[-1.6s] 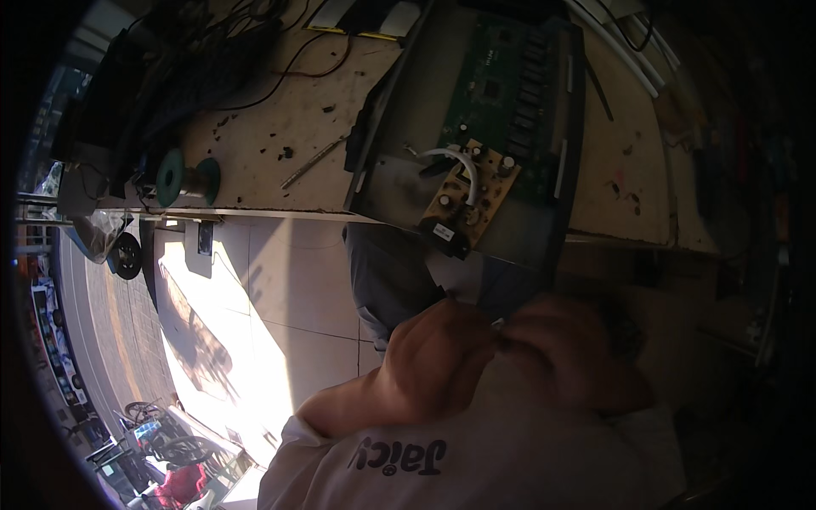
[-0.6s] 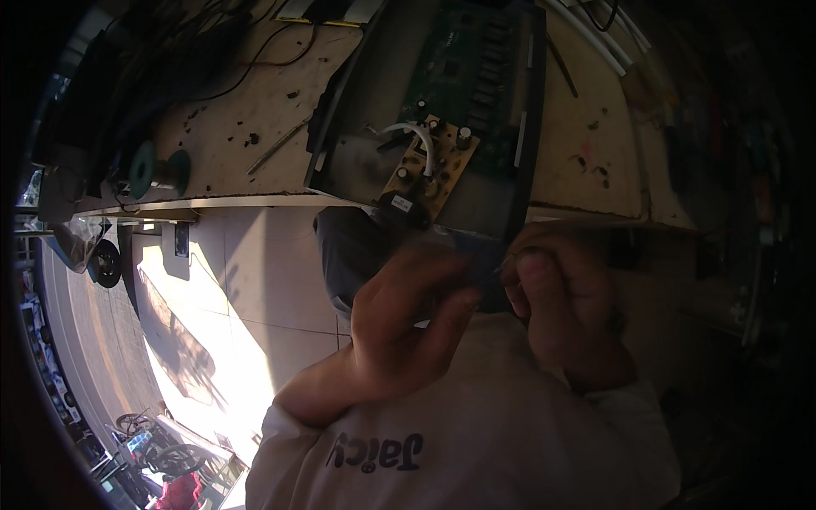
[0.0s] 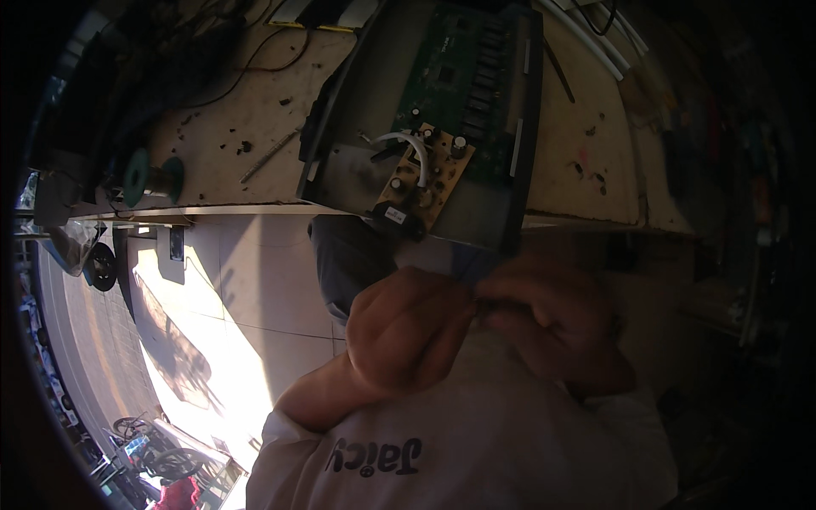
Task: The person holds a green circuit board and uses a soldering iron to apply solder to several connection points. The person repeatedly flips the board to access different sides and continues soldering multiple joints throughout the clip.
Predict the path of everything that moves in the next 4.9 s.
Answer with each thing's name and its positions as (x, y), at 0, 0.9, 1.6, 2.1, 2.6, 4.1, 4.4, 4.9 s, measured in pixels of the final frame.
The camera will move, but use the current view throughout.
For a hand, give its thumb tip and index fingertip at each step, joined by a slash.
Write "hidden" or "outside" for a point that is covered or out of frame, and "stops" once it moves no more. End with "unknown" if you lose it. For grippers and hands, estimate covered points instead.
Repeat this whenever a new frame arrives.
tan and green power supply circuit board: (423, 180) (423, 180) (423, 180) (423, 180) (423, 180) (456, 182) (454, 191) (449, 192)
small black diode with wire leads: (505, 255) (510, 224) (477, 285) hidden hidden (484, 145) (469, 148) (459, 151)
left hand: (463, 301)/(462, 287) (438, 284)/(433, 267) (469, 297)/(458, 281) (449, 351)/(440, 335) (439, 267)/(368, 207) (448, 251)/(443, 227) (437, 259)/(432, 232) (428, 272)/(423, 233)
right hand: (485, 313)/(478, 280) (510, 238)/(523, 207) (485, 296)/(488, 273) (467, 354)/(455, 335) (526, 221)/(529, 196) (492, 151)/(489, 134) (479, 159)/(482, 134) (477, 162)/(478, 138)

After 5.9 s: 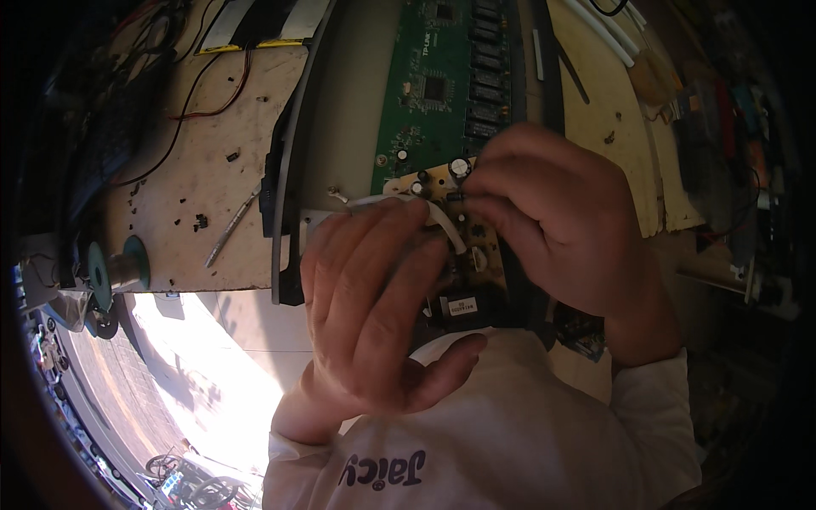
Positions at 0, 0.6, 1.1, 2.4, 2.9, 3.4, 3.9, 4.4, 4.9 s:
tan and green power supply circuit board: (459, 240) (416, 231) (416, 231) (416, 231) (416, 231) (416, 231) (416, 231) (413, 237) (412, 224)
small black diode with wire leads: (454, 196) (434, 190) (418, 193) hidden hidden hidden hidden (385, 190) (372, 181)
left hand: (471, 312)/(441, 245) (408, 201)/(408, 185) (398, 206)/(382, 193) (373, 226)/(368, 206) (430, 341)/(412, 312) (443, 351)/(442, 327) (450, 356)/(458, 338) (368, 211)/(369, 187) (354, 207)/(354, 185)
right hand: (480, 206)/(481, 186) (452, 199)/(455, 183) (441, 194)/(435, 182) (419, 235)/(424, 215) (446, 348)/(465, 308) (463, 354)/(475, 322) (459, 353)/(473, 326) (445, 256)/(450, 235) (446, 220)/(468, 198)

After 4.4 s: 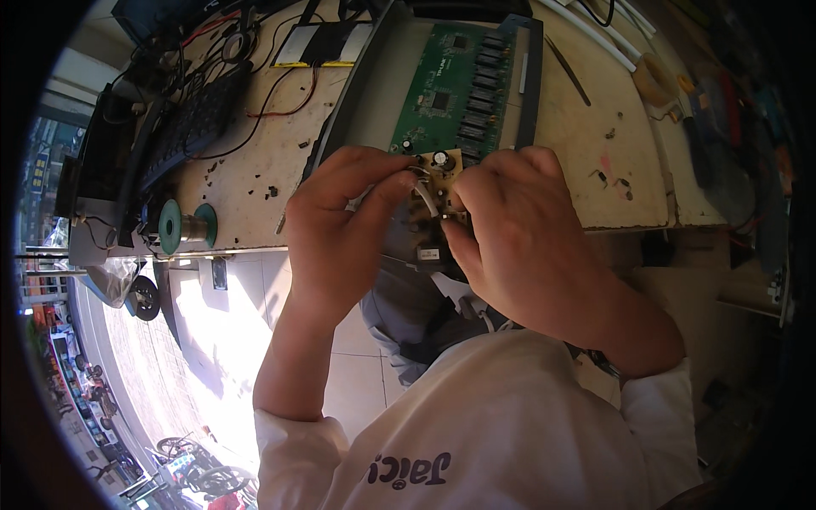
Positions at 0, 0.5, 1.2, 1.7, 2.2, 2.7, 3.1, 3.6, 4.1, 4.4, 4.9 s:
small black diode with wire leads: (416, 167) (407, 161) hidden hidden hidden hidden hidden hidden hidden hidden (456, 173)
left hand: (403, 182)/(405, 165) (393, 180)/(394, 163) (427, 197)/(424, 177) (452, 212)/(428, 169) (472, 273)/(448, 242) (463, 271)/(450, 243) (453, 277)/(444, 242) (443, 276)/(456, 248) (449, 287)/(438, 259) (454, 289)/(438, 258) (457, 293)/(445, 257)
right hand: (464, 227)/(464, 202) (462, 193)/(476, 173) (454, 188)/(441, 170) (465, 185)/(455, 171) (474, 173)/(466, 158) (476, 162)/(461, 147) (469, 162)/(455, 145) (472, 157)/(448, 143) (467, 167)/(450, 152) (469, 174)/(451, 156) (472, 182)/(465, 167)

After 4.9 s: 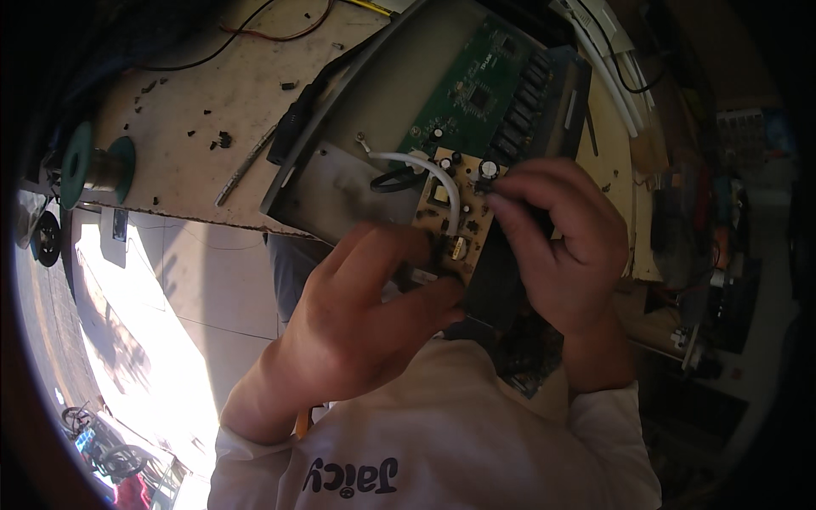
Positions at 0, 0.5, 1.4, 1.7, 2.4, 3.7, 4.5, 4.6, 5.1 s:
left hand: (451, 321)/(455, 283) (454, 322)/(459, 284) (465, 307)/(451, 288) (452, 304)/(442, 288) (452, 302)/(441, 288) (450, 299)/(436, 288) (456, 298)/(439, 280) (456, 303)/(435, 277) (472, 301)/(455, 228)
right hand: (494, 200)/(504, 185) (493, 199)/(501, 185) (495, 199)/(501, 182) (494, 200)/(500, 184) (507, 192)/(514, 176) (519, 191)/(522, 179) (503, 204)/(502, 155) (501, 204)/(501, 156) (496, 197)/(499, 151)

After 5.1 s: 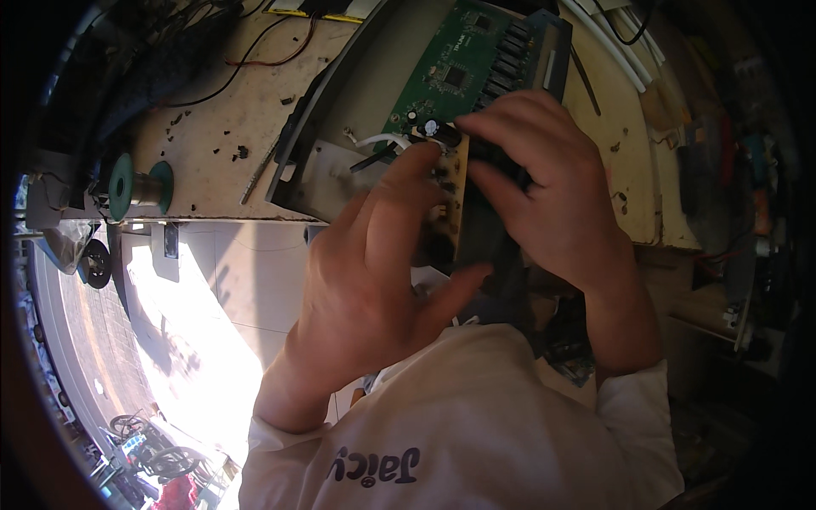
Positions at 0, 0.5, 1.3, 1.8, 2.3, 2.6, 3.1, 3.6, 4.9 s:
tan and green power supply circuit board: (447, 198) (430, 187) (385, 153) (368, 168) (373, 159) (371, 151) (362, 156) (377, 151) (377, 150)
black-handled soldering iron: hidden hidden hidden outside outside (581, 59) (563, 101) (556, 127) (552, 153)
left hand: (471, 271)/(429, 196) (435, 232)/(411, 171) (376, 194)/(339, 161) (341, 209)/(295, 174) (340, 205)/(298, 176) (335, 200)/(293, 178) (328, 208)/(283, 192) (341, 207)/(296, 188) (345, 209)/(289, 194)
right hand: (485, 167)/(469, 121) (467, 156)/(456, 109) (543, 57)/(532, 27) outside unknown

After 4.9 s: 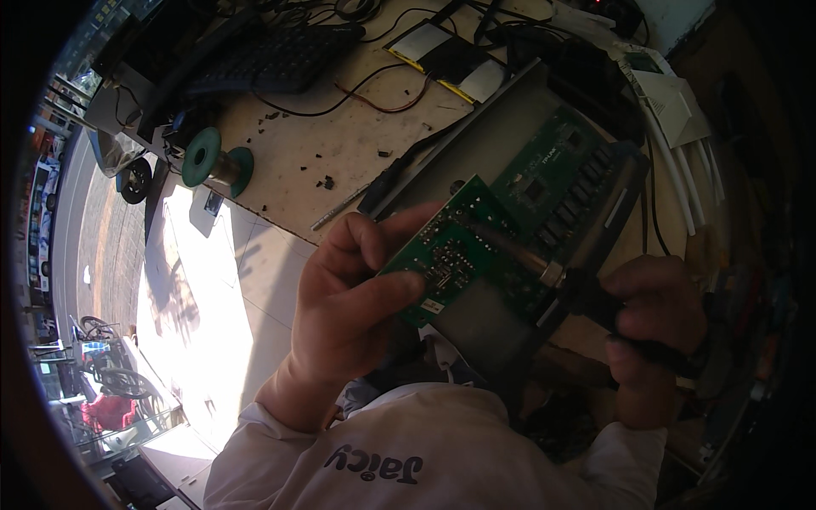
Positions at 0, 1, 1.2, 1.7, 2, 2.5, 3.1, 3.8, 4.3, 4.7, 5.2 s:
black-handled soldering iron: (587, 293) (594, 285) (585, 284) (584, 284) (584, 285) (584, 285) (584, 290) (573, 299) (572, 309) (578, 316) (583, 314)
left hand: (410, 286)/(369, 255) (420, 284)/(376, 260) (427, 284)/(384, 260) (436, 283)/(389, 266) (438, 284)/(391, 263) (438, 285)/(391, 260) (440, 285)/(393, 264) (417, 287)/(377, 258) (405, 290)/(366, 264) (410, 294)/(367, 265) (414, 298)/(370, 272)
right hand: (604, 349)/(611, 323) (615, 355)/(620, 302) (614, 355)/(615, 300) (607, 352)/(611, 294) (614, 351)/(620, 285) (605, 345)/(607, 292) (604, 367)/(615, 299) (593, 371)/(592, 334) (596, 388)/(585, 349) (592, 372)/(598, 347) (603, 377)/(614, 331)

